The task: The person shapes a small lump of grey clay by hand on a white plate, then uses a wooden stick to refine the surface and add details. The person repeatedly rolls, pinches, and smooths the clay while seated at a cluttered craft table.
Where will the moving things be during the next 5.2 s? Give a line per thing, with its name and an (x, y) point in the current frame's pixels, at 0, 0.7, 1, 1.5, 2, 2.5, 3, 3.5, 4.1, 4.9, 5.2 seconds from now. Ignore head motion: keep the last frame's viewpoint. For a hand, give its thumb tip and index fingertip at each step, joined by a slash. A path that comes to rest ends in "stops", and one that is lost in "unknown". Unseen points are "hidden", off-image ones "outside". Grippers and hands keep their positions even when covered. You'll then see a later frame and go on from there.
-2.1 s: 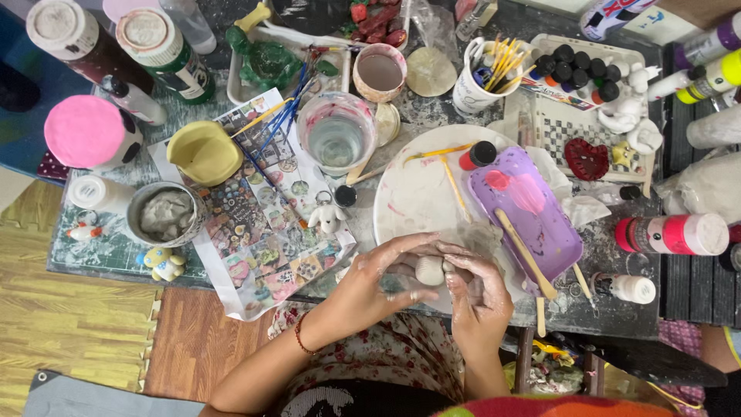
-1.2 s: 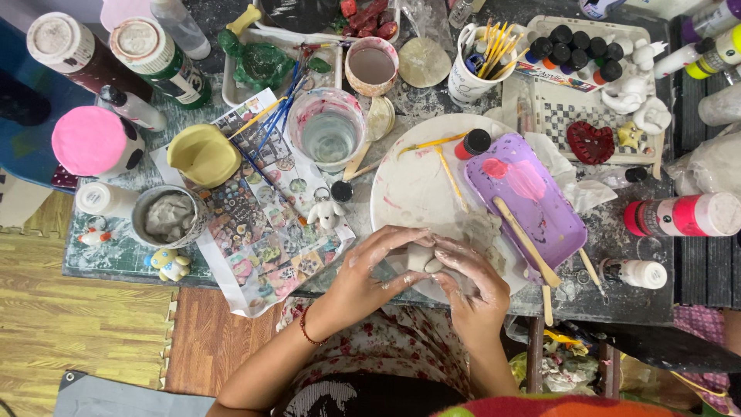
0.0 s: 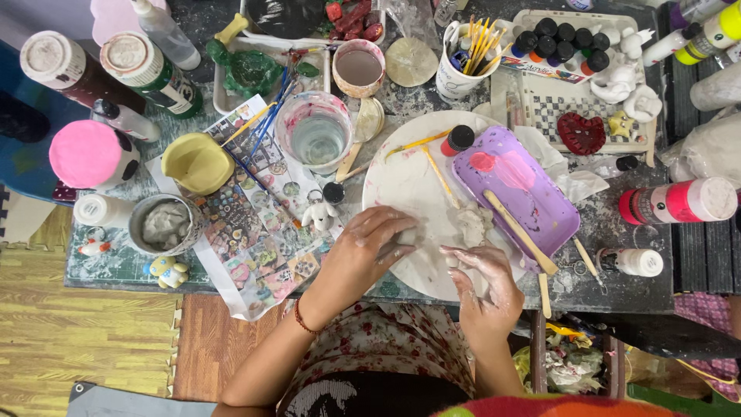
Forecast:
rounded grey clay lump: (406, 236) (419, 260) (417, 260) (428, 272) (427, 276) (425, 259) (422, 241) (423, 256) (423, 239) (429, 238) (432, 237)
tiny grey clay piece: (453, 262) (465, 281) (470, 284) (470, 272) (444, 284) (439, 260) (435, 239) (437, 258) (437, 238) (442, 234) (444, 233)
left hand: (409, 255)/(413, 222) (417, 282)/(426, 249) (417, 281)/(425, 248) (426, 298)/(436, 262) (423, 300)/(435, 262) (428, 279)/(437, 245) (424, 256)/(424, 230) (418, 277)/(427, 237) (422, 260)/(427, 220) (418, 249)/(434, 238) (434, 252)/(419, 227)
right hand: (449, 270)/(462, 257) (459, 276)/(463, 266) (470, 281)/(476, 269) (467, 278)/(473, 261) (436, 294)/(454, 273) (462, 292)/(464, 251) (444, 268)/(447, 235) (448, 275)/(464, 247) (470, 278)/(480, 231) (498, 261)/(512, 253) (451, 273)/(483, 244)

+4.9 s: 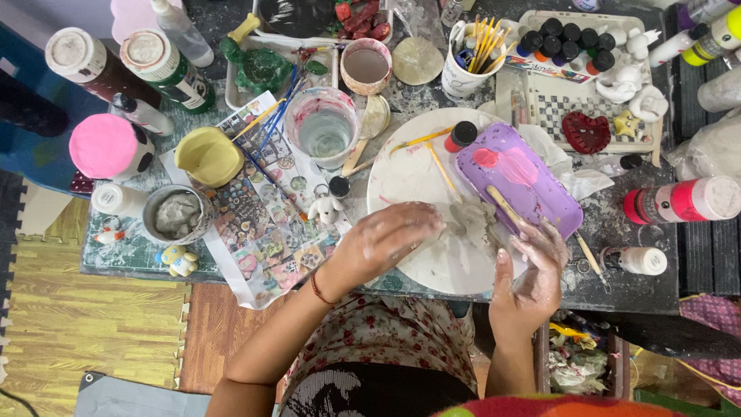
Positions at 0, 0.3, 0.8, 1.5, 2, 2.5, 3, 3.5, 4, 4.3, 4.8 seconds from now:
tiny grey clay piece: (446, 225) (448, 224) (454, 214) (461, 224) stops
small oval grey clay ball: hidden hidden hidden hidden hidden (517, 245) (521, 252) (515, 260) (504, 250) (504, 193) (564, 170)
left hand: (422, 240)/(437, 227) (439, 243)/(422, 217) (444, 236)/(432, 191) (443, 239)/(434, 197) (485, 251)/(510, 221) (489, 252)/(510, 222) (515, 272)/(545, 236) (501, 278)/(540, 258) (499, 272)/(516, 249) (499, 215)/(526, 177) (550, 159)/(594, 167)
right hand: (502, 252)/(516, 244) (455, 263)/(486, 235) (512, 242)/(521, 228) (483, 248)/(506, 239) (499, 249)/(514, 236) (510, 250)/(524, 244) (514, 254)/(514, 241) (510, 263)/(516, 254) (511, 262)/(517, 255) (524, 252)/(533, 231) (538, 242)/(534, 211)

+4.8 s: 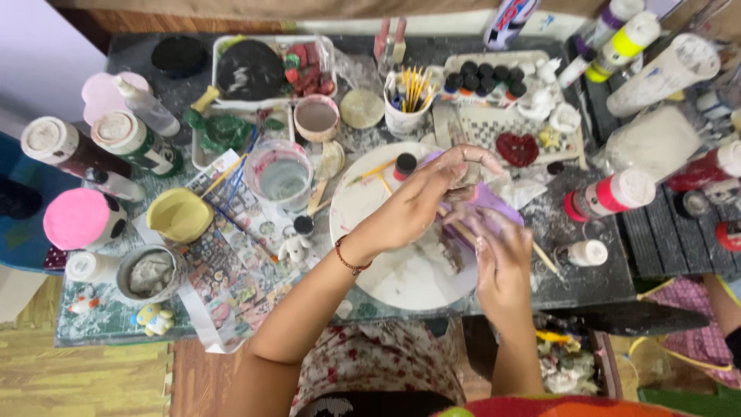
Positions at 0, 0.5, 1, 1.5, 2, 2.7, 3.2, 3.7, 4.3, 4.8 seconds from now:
small oval grey clay ball: (469, 175) (468, 156) (467, 137) (466, 116) (463, 102) (462, 87) (490, 95) (428, 125) hidden hidden
left hand: (455, 168)/(492, 169) (439, 99)/(478, 109) (458, 109)/(472, 134) (436, 95)/(492, 99) (461, 108)/(480, 120) (459, 105)/(452, 94) (417, 60)/(490, 73) (379, 49)/(470, 20) (300, 48)/outside (346, 54)/(423, 2)
right hand: (479, 243)/(470, 216) (536, 97)/(536, 74) (461, 150)/(493, 80) (462, 134)/(481, 94) (471, 121)/(496, 90) (477, 124)/(531, 46) (475, 114)/(511, 83) (419, 151)/(420, 105) (386, 192)/(363, 140) (386, 191)/(383, 114)

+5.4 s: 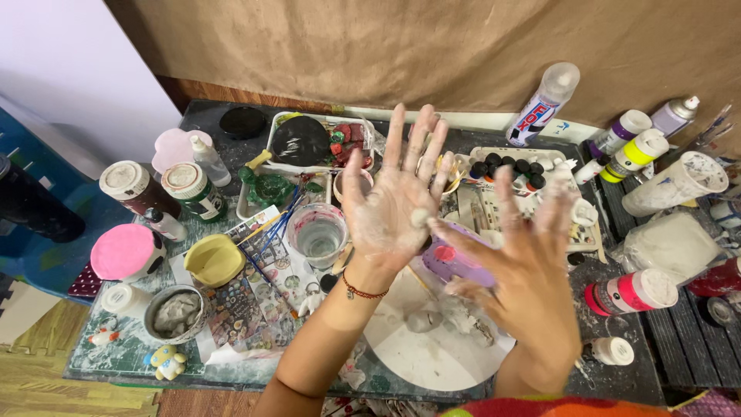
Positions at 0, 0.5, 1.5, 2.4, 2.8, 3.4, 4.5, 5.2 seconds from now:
small oval grey clay ball: (420, 217) (425, 228) hidden hidden hidden hidden (504, 229) (503, 245)
left hand: (355, 150)/(404, 106) (405, 157)/(423, 122) (340, 283)/(340, 175) (365, 176)/(413, 104) (375, 155)/(412, 113) (407, 254)/(401, 162) (499, 245)/(503, 225) (500, 266)/(508, 238)
right hand: (445, 292)/(439, 223) (450, 292)/(440, 237) (370, 292)/(366, 195) (360, 305)/(355, 208) (374, 304)/(365, 212) (408, 217)/(426, 118) (496, 239)/(525, 217) (499, 259)/(511, 234)

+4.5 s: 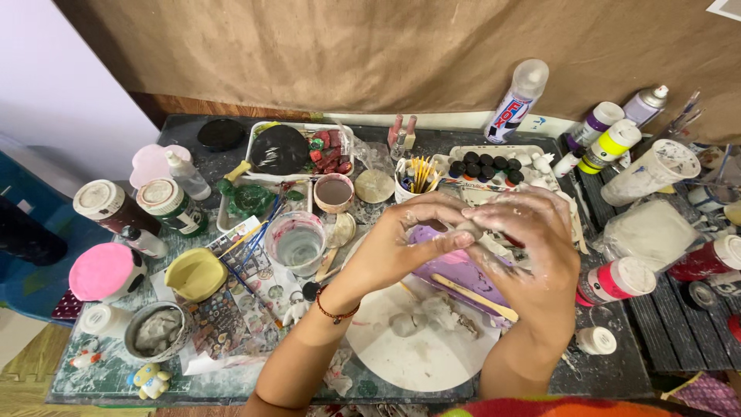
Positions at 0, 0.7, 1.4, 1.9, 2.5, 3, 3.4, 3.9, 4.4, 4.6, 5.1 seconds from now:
small oval grey clay ball: (468, 229) (468, 245) (466, 249) (467, 255) (465, 254) (463, 242) (462, 245) (457, 242) (407, 209) (409, 202) (412, 189)
thin wooden stick with yellow tip: (410, 292) (410, 292) (410, 292) (410, 292) (410, 292) (410, 292) (410, 292) (410, 292) (410, 292) (410, 292) (373, 278)
left hand: (464, 246)/(468, 225) (467, 266)/(474, 238) (464, 266)/(467, 246) (458, 278)/(474, 239) (468, 277)/(473, 251) (459, 254)/(475, 235) (464, 270)/(477, 246) (467, 261)/(475, 241) (416, 222)/(418, 202) (405, 217)/(414, 200) (423, 202)/(416, 174)
right hand: (461, 239)/(484, 216) (465, 260)/(473, 234) (466, 266)/(473, 237) (473, 275)/(482, 244) (466, 268)/(477, 250) (467, 257)/(479, 231) (465, 265)/(470, 233) (465, 257)/(473, 228) (433, 296)/(435, 279) (401, 299)/(410, 286) (399, 288)/(404, 272)

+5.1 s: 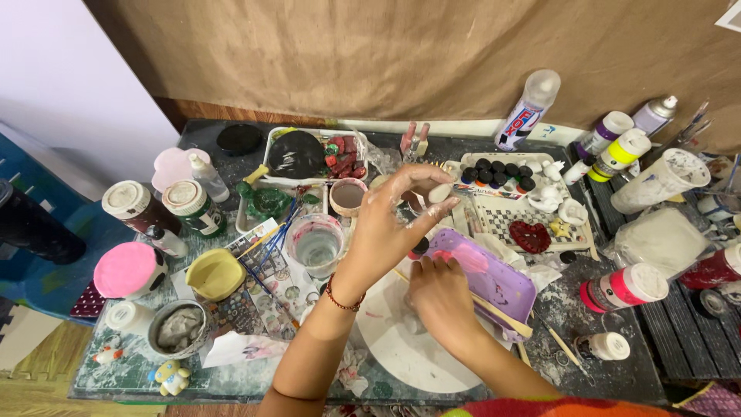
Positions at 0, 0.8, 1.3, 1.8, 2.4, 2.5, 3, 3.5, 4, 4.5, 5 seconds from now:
small oval grey clay ball: (440, 192) (468, 227) (483, 244) (483, 247) (481, 238) (482, 239) (480, 245) (481, 247) (483, 244) (474, 221) (462, 212)
thin wooden stick with yellow tip: (402, 276) (609, 256) (594, 256) (580, 257) (577, 257) (586, 255) (589, 257) (590, 254) (586, 253) (557, 224) (438, 274)
left hand: (451, 205)/(444, 178) (477, 245)/(475, 215) (488, 267)/(489, 233) (487, 272)/(491, 233) (483, 258)/(494, 230) (482, 257)/(493, 225) (482, 262)/(487, 239) (479, 263)/(489, 236) (485, 258)/(497, 238) (481, 240)/(483, 212) (471, 220)/(479, 199)
right hand: (418, 290)/(422, 275) (643, 277)/(630, 261) (629, 266)/(612, 258) (614, 271)/(606, 256) (612, 277)/(609, 255) (619, 279)/(620, 255) (626, 269)/(614, 254) (623, 265)/(617, 250) (620, 260)/(615, 244) (580, 208)/(577, 213) (483, 238)/(488, 205)

